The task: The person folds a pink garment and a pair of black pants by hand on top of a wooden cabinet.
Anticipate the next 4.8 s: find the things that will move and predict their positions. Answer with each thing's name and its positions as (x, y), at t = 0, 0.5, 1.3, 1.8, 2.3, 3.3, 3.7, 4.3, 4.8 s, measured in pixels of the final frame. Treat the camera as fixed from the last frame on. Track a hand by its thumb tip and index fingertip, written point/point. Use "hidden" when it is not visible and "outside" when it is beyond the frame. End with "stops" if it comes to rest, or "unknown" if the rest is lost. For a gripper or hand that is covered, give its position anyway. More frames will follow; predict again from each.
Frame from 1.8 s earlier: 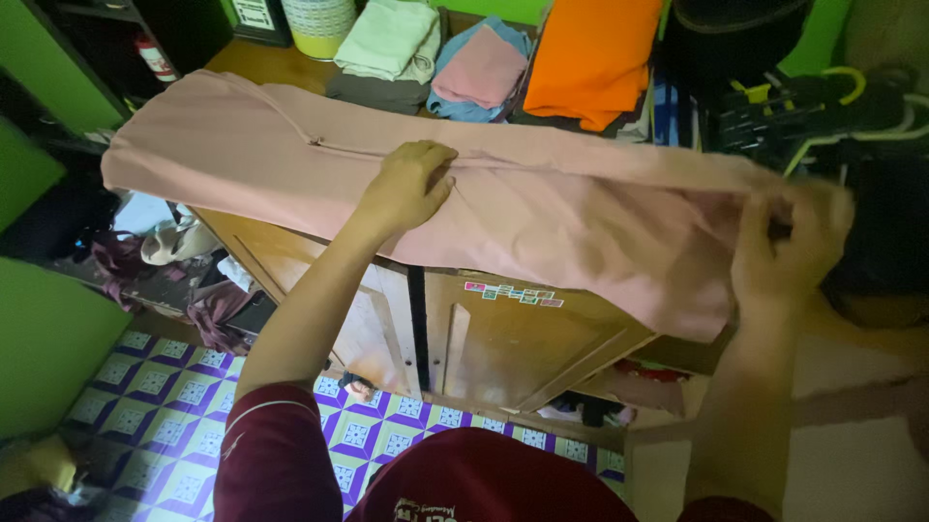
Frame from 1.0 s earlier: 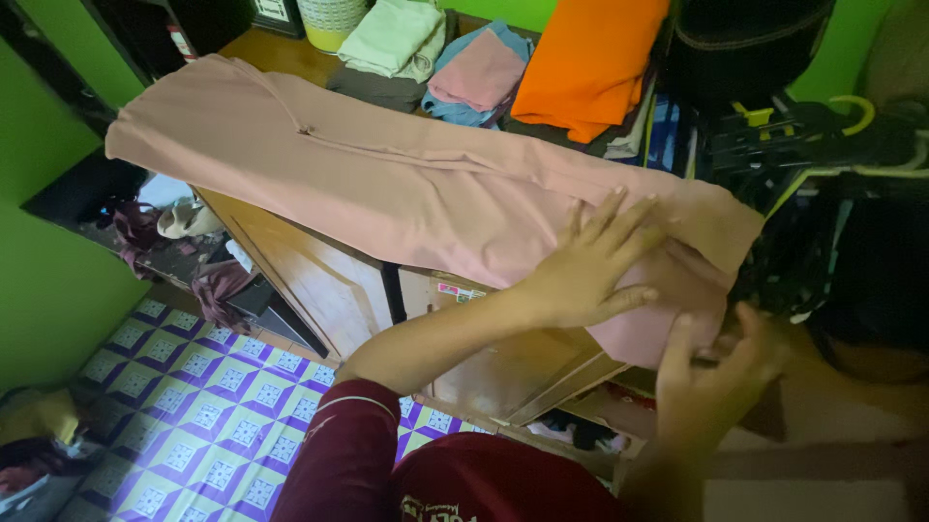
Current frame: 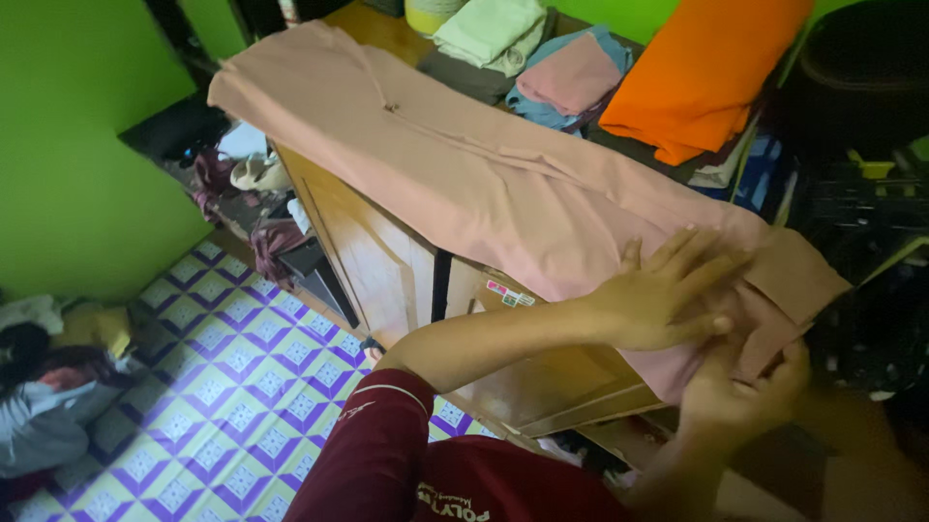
pink garment: (501, 196) (489, 189) (360, 135) (372, 131) (411, 139) (378, 123) (387, 124) (384, 124) (396, 131)
left hand: (723, 334)/(745, 258) (745, 272)/(747, 207) outside (290, 29)/(302, 40) (319, 69)/(314, 45) (283, 106)/(289, 73) (258, 102)/(265, 94) (267, 84)/(257, 62) (280, 68)/(274, 64)
right hand: (724, 327)/(758, 317) (708, 262)/(809, 242) (318, 5)/outside (461, 134)/(466, 116) (530, 130)/(538, 113) (424, 221)/(445, 195) (427, 220)/(452, 197) (441, 173)/(450, 167) (514, 120)/(522, 95)

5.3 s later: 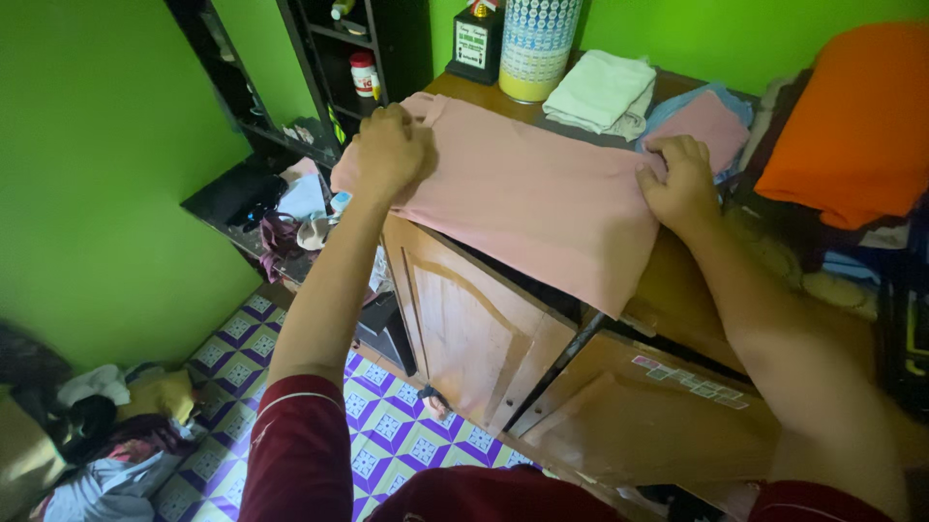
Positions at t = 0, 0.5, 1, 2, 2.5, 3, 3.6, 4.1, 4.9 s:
pink garment: (508, 191) (508, 191) (507, 191) (493, 188) (492, 186) (460, 169) (442, 164) (438, 161) (446, 164)
left hand: (421, 130)/(406, 123) (453, 99)/(464, 87) (444, 93)/(433, 93) (539, 290)/(575, 240) (553, 292)/(565, 232) (539, 253)/(518, 251) (444, 209)/(426, 193) (478, 186)/(453, 148) (493, 199)/(470, 165)
right hand: (643, 168)/(650, 147) (652, 158)/(658, 156) (651, 160)/(654, 153) (662, 199)/(616, 181) (641, 143)/(626, 127) (510, 71)/(509, 51) (493, 93)/(502, 93) (470, 113)/(456, 82) (552, 188)/(487, 155)

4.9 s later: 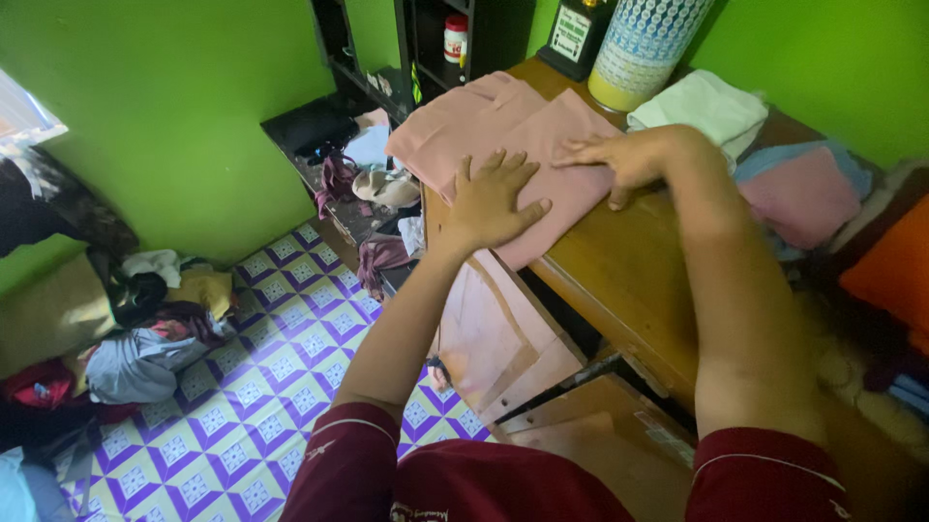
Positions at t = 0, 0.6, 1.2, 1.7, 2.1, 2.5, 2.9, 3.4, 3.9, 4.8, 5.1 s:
pink garment: (508, 157) (499, 155) (535, 158) (548, 159) (531, 163) (525, 164) (523, 164) (533, 140) (520, 145) stops
left hand: (546, 206)/(533, 164) (486, 237)/(517, 180) (529, 257)/(545, 205) (463, 161)/(490, 155) (475, 179)/(463, 145) (446, 160)/(431, 143) (472, 232)/(462, 221) (465, 152)/(448, 142) (511, 92)/(508, 53) (504, 119)/(484, 77) (503, 116)/(483, 73)
right hand: (612, 211)/(554, 158) (607, 163)/(548, 142) (668, 167)/(656, 160) (606, 39)/(607, 25) (573, 113)/(579, 89) (575, 97)/(588, 58) (511, 154)/(510, 109) (531, 135)/(548, 91) (551, 87)/(567, 61) (537, 141)/(563, 96) (561, 82)/(598, 41)

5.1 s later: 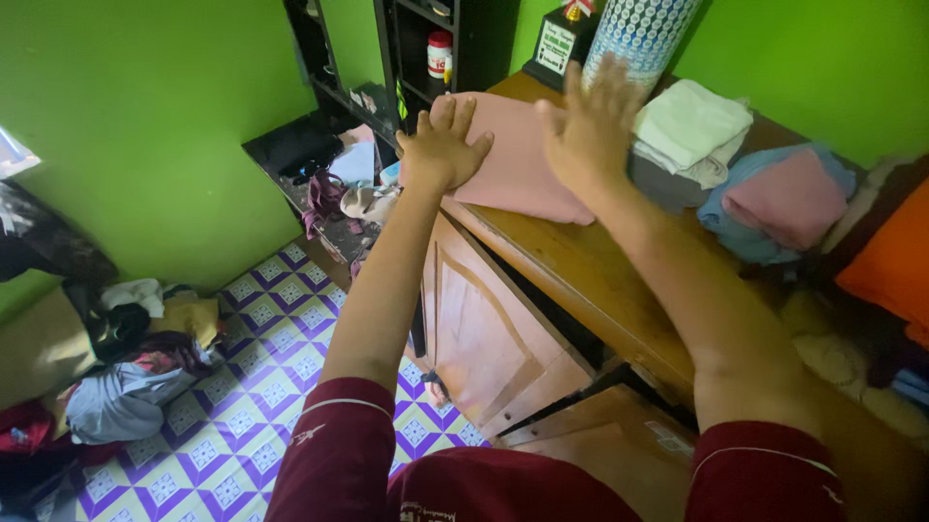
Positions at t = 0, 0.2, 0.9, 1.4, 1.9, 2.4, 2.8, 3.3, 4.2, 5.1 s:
left hand: (489, 137)/(468, 96) (490, 138)/(466, 97) (488, 141)/(465, 101) (486, 145)/(468, 99) (474, 138)/(467, 100) (471, 137)/(464, 100) (476, 139)/(467, 102) (477, 140)/(467, 102) (475, 137)/(459, 99) (403, 168)/(402, 172)
right hand: (546, 105)/(578, 64) (490, 151)/(515, 96) (535, 152)/(564, 111) (486, 192)/(491, 138) (514, 164)/(523, 122) (577, 118)/(586, 79) (489, 185)/(488, 149) (508, 170)/(515, 128) (523, 138)/(537, 111) (496, 225)/(487, 160)

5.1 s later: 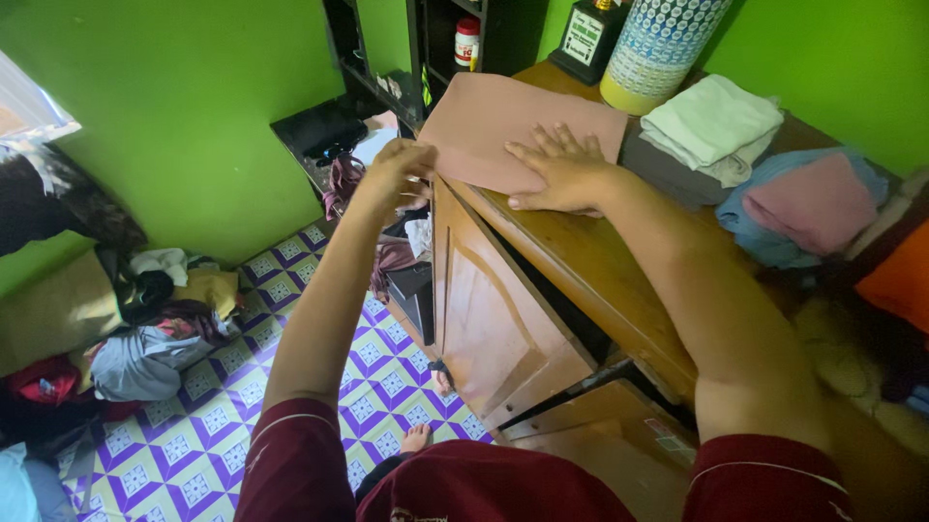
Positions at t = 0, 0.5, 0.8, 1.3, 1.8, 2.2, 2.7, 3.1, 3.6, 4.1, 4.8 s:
pink garment: (520, 138) (520, 133) (521, 135) (522, 153) (525, 150) (529, 150) (523, 156) (502, 175) (488, 179) (489, 183) (464, 238)
left hand: (424, 149)/(423, 153) (443, 135)/(441, 135) (438, 138)/(424, 122) (498, 104)/(490, 66) (526, 152)/(531, 116) (504, 154)/(505, 113) (438, 198)/(424, 173) (463, 211)/(460, 186) (468, 206)/(478, 186) (459, 212)/(477, 184) (423, 287)/(453, 264)
right hand: (513, 210)/(509, 145) (516, 211)/(513, 149) (529, 217)/(516, 158) (526, 125)/(545, 78) (525, 171)/(541, 127) (541, 155)/(557, 108) (569, 157)/(577, 125) (544, 176)/(586, 175) (529, 156)/(533, 166) (538, 133)/(514, 146) (496, 203)/(495, 174)

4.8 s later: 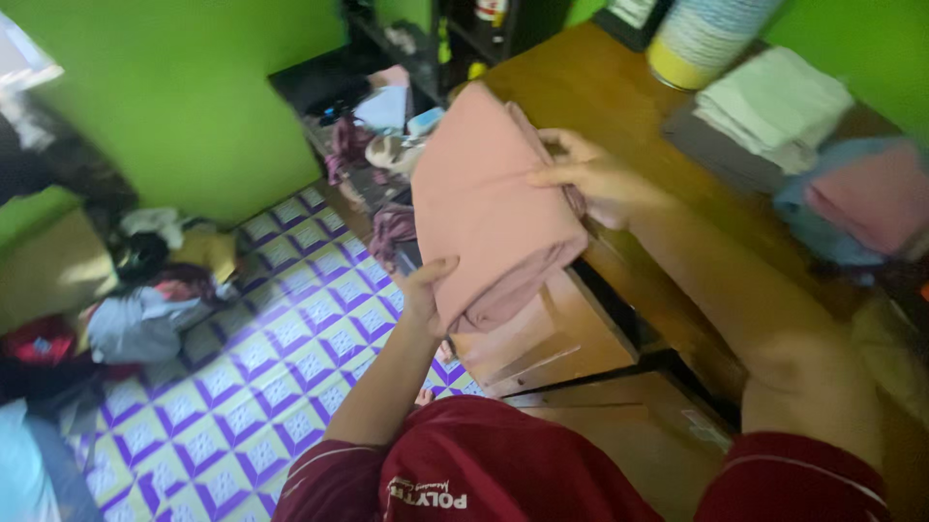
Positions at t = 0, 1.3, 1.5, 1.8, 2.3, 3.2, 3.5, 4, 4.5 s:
pink garment: (493, 210) (341, 326) (311, 306) (319, 291) (340, 307) (375, 202) (370, 164) (370, 142) (368, 145)
left hand: (448, 260)/(477, 236) (322, 338)/(325, 311) (292, 315)/(299, 288) (287, 299)/(303, 277) (293, 310)/(315, 278) (255, 254)/(273, 254) (241, 217)/(262, 220) (239, 195)/(259, 197) (255, 181)/(270, 182)
right hand: (532, 174)/(530, 141) (537, 173)/(542, 161) (478, 264)/(478, 237) (409, 289)/(400, 301) (370, 290)/(354, 293) (376, 182)/(371, 187) (374, 138)/(370, 137) (365, 154)/(370, 154) (423, 181)/(436, 179)

